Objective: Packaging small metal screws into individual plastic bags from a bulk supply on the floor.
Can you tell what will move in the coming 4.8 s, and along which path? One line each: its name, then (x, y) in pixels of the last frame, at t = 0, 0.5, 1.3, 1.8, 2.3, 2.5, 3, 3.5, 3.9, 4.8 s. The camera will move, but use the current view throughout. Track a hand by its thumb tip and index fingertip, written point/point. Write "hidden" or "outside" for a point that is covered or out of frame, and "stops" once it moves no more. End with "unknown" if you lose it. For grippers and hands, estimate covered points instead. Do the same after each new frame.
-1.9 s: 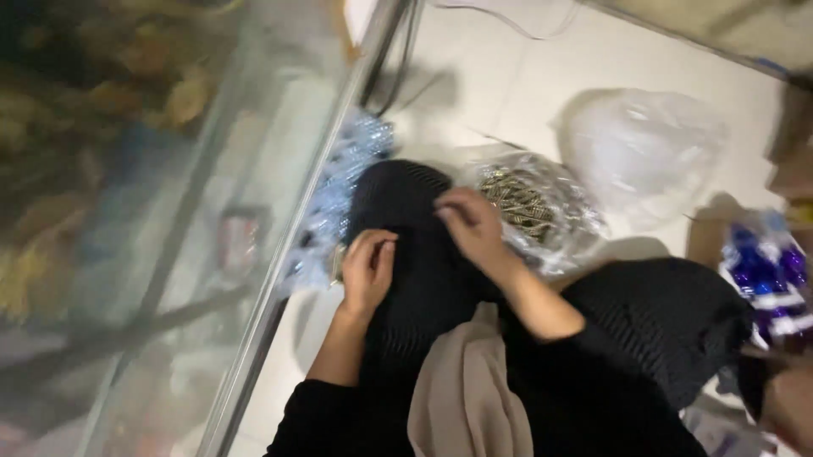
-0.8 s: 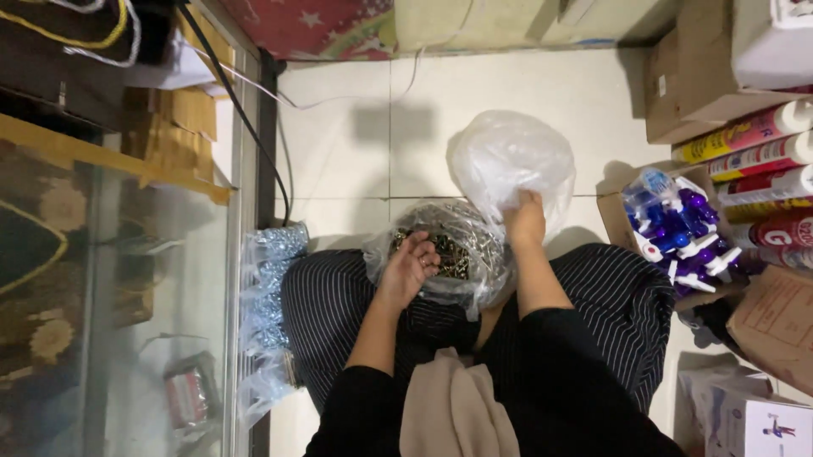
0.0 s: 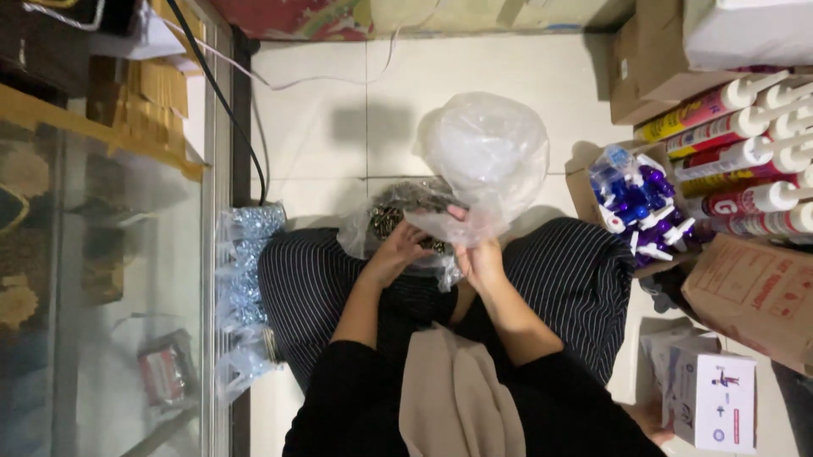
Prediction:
small clear plastic bag: (447, 227) (419, 234) (414, 244) (419, 232) (412, 246) (402, 243) (393, 232) (395, 232) (397, 232) (402, 231)
left hand: (425, 244)/(421, 209) (390, 237)/(387, 223) (392, 233)/(392, 220) (429, 262)/(405, 225) (427, 253)/(411, 224) (413, 236)/(381, 205) (409, 229)/(372, 201) (412, 232)/(376, 200) (414, 235)/(377, 201) (414, 235)/(380, 206)
right hand: (471, 221)/(466, 213) (457, 223)/(454, 220) (441, 235)/(439, 224) (448, 231)/(436, 222) (419, 249)/(416, 245) (425, 253)/(403, 243) (443, 234)/(439, 232) (431, 244)/(427, 240) (429, 247)/(429, 246) (421, 254)/(428, 253)

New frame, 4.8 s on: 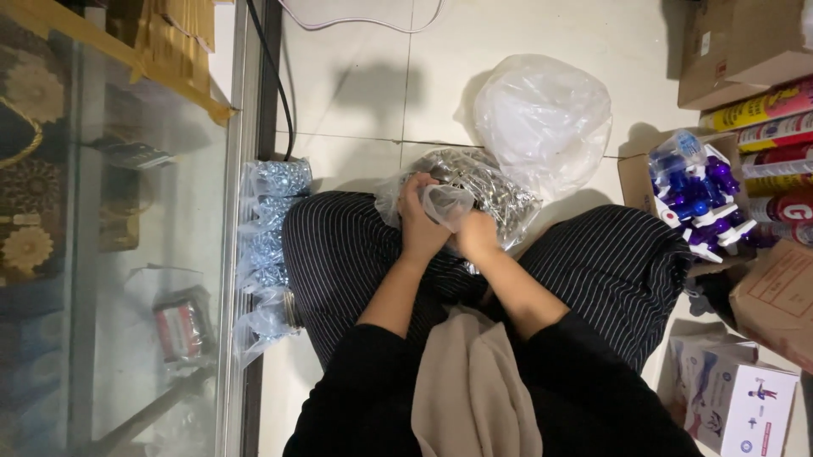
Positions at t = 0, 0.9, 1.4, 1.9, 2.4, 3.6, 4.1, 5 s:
small clear plastic bag: (447, 206) (453, 199) (457, 203) (456, 185) (465, 194) (434, 206) (423, 211) (433, 213)
left hand: (460, 211)/(427, 176) (465, 209)/(435, 174) (478, 229)/(438, 176) (431, 182)/(445, 191) (469, 212)/(464, 193) (406, 173)/(435, 169) (395, 175)/(417, 179) (396, 186)/(422, 184)
right hand: (455, 231)/(463, 230) (478, 208)/(468, 204) (476, 196)/(454, 193) (498, 185)/(462, 169) (503, 189)/(476, 177) (433, 238)/(435, 226) (473, 203)/(466, 194) (463, 208)/(465, 201)

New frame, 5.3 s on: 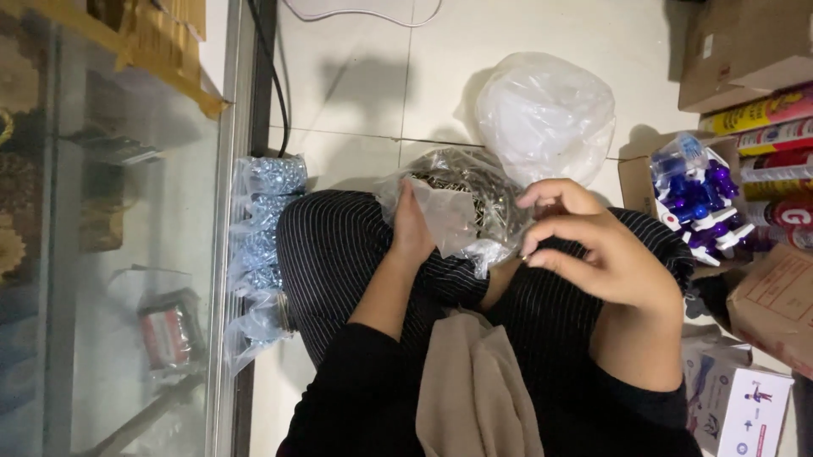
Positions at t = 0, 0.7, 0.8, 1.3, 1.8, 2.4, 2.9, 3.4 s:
small clear plastic bag: (445, 216) (439, 218) (442, 224) (440, 219) (451, 212) (442, 217) (446, 217) (467, 225)
large clear bag of metal screws: (457, 201) (457, 201) (457, 201) (457, 201) (457, 201) (457, 201) (460, 206) (490, 200)
small metal screw: (525, 258) (435, 203) hidden hidden hidden hidden hidden hidden
left hand: (400, 181)/(410, 186) (422, 173)/(449, 175) (406, 184)/(426, 187) (402, 182)/(424, 185) (414, 182)/(428, 181) (412, 195)/(438, 190) (414, 197)/(444, 194) (445, 191)/(469, 201)
right hand: (531, 264)/(523, 258) (457, 210)/(441, 199) (497, 167)/(487, 160) (469, 219)/(467, 220) (556, 229)/(546, 222) (528, 197)/(526, 185) (504, 229)/(511, 206) (574, 162)/(559, 171)

